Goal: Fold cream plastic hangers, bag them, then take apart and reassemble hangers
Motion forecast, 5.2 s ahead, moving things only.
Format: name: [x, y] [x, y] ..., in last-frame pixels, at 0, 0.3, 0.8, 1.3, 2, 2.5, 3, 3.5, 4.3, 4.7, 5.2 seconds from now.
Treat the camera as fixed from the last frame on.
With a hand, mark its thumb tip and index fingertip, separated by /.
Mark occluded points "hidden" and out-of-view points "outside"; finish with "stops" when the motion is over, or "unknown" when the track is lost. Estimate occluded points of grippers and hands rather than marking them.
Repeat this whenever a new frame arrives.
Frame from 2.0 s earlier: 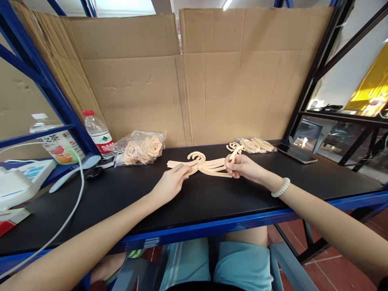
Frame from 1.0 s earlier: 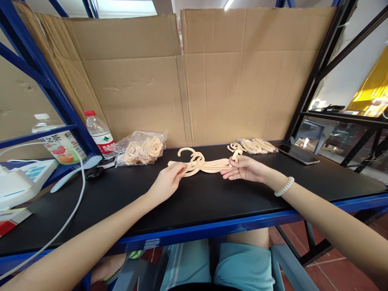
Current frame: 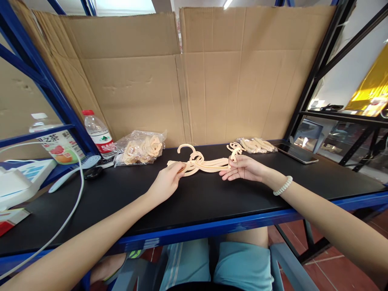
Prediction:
cream hanger end piece: [233, 156] [233, 155] [234, 154] [243, 164] [239, 169] [237, 166] [237, 160] stops
left hand: [181, 172]/[184, 175] [181, 172]/[185, 174] [183, 173]/[190, 169] [183, 173]/[188, 166] [185, 178]/[188, 178] [179, 176]/[190, 170] [191, 183]/[190, 168] [191, 179]/[190, 164] [187, 176]/[186, 159] [181, 175]/[183, 161] [182, 177]/[186, 166]
right hand: [227, 164]/[229, 166] [228, 165]/[231, 166] [225, 163]/[230, 163] [241, 153]/[241, 151] [243, 165]/[244, 166] [244, 160]/[242, 163] [244, 159]/[242, 162] [242, 155]/[238, 158] [244, 154]/[238, 154] [246, 153]/[241, 155] [246, 151]/[242, 152]

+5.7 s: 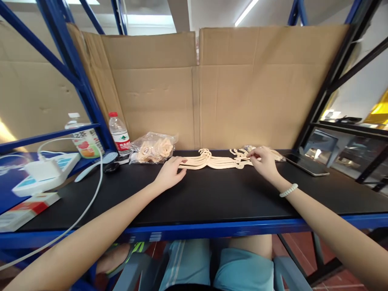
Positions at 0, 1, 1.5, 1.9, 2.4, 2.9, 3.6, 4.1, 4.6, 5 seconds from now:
cream plastic hanger: [207, 162] [207, 162] [207, 162] [207, 162] [209, 164] [220, 162] [226, 155] [226, 156] [222, 158] [223, 159]
cream hanger end piece: [244, 165] [244, 165] [244, 165] [244, 165] [248, 165] [252, 166] [262, 166] [260, 164] [257, 165] [258, 168]
cream hanger end piece: hidden [250, 148] [247, 148] [199, 159] [183, 160] [177, 157] [180, 156] stops
left hand: [184, 169]/[188, 164] [188, 172]/[193, 167] [190, 173]/[196, 165] [202, 169]/[202, 168] [194, 165]/[190, 167] [194, 165]/[192, 165] [192, 166]/[189, 164] [192, 168]/[189, 166] [192, 173]/[187, 170] [192, 173]/[186, 171]
right hand: [254, 157]/[249, 159] [248, 155]/[248, 156] [251, 150]/[248, 151] [210, 167]/[209, 170] [216, 167]/[214, 167] [222, 166]/[223, 164] [223, 156]/[230, 166] [222, 157]/[227, 167] [220, 160]/[223, 170] [218, 161]/[219, 171]

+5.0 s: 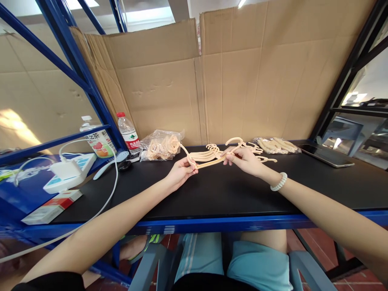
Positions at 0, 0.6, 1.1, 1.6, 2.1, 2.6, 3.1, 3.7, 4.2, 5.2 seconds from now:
cream plastic hanger: [231, 152] [231, 151] [233, 149] [233, 150] [231, 152] [233, 149] [235, 150] [226, 163] [223, 165] [223, 165]
cream hanger end piece: [269, 160] [269, 163] [270, 163] [270, 160] [269, 160] [271, 168] [283, 168] [275, 165] [271, 167] [267, 166]
cream hanger end piece: [187, 154] [185, 155] [183, 151] [186, 152] [186, 153] [186, 156] [189, 164] [189, 172] [182, 172] [182, 171]
left hand: [199, 168]/[193, 166] [197, 164]/[191, 162] [196, 160]/[190, 159] [197, 165]/[191, 163] [198, 166]/[191, 163] [199, 160]/[190, 161] [171, 148]/[166, 145] [196, 172]/[197, 174] [186, 164]/[188, 164] [178, 172]/[174, 172]
right hand: [226, 155]/[227, 164] [223, 155]/[224, 163] [226, 152]/[226, 161] [226, 154]/[227, 162] [226, 156]/[226, 164] [225, 151]/[228, 162] [228, 150]/[229, 155] [224, 165]/[222, 152] [247, 151]/[243, 147] [270, 168]/[272, 164]

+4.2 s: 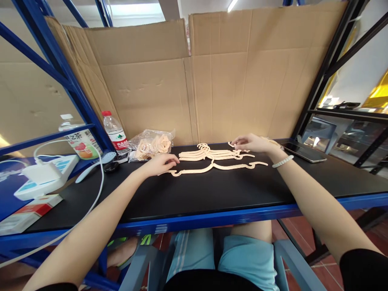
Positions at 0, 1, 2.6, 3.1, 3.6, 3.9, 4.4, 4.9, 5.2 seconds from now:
cream hanger end piece: hidden hidden hidden hidden hidden [250, 144] [242, 138] [191, 134] [179, 136]
left hand: [177, 164]/[179, 164] [169, 172]/[165, 172] [170, 163]/[167, 164] [172, 163]/[171, 165] [172, 164]/[171, 165] [171, 163]/[170, 165] [172, 164]/[171, 165] [208, 145]/[204, 143] [193, 141]/[189, 146]
right hand: [235, 149]/[232, 146] [256, 165]/[258, 162] [252, 148]/[251, 148] [250, 147]/[248, 147] unknown

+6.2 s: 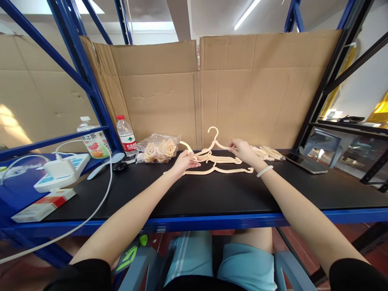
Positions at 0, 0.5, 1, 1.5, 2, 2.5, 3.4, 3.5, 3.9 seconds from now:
cream plastic hanger: [215, 143] [222, 144] [222, 145] [221, 146] [221, 146] [216, 144] [214, 149] [212, 155] [212, 168]
cream hanger end piece: [187, 148] [180, 147] [182, 147] [183, 149] [181, 149] [180, 153] [174, 163] [168, 173] hidden
left hand: [198, 152]/[194, 156] [192, 154]/[189, 154] [191, 155]/[187, 155] [192, 158]/[188, 156] [190, 158]/[186, 155] [190, 158]/[184, 155] [181, 154]/[182, 153] [187, 167]/[187, 166] [189, 181]/[189, 180]
right hand: [230, 149]/[229, 149] [233, 154]/[228, 149] [232, 154]/[229, 153] [231, 155]/[227, 154] [228, 154]/[226, 157] [227, 154]/[223, 153] [224, 157]/[222, 160] [223, 163]/[221, 165] [223, 175]/[224, 176]

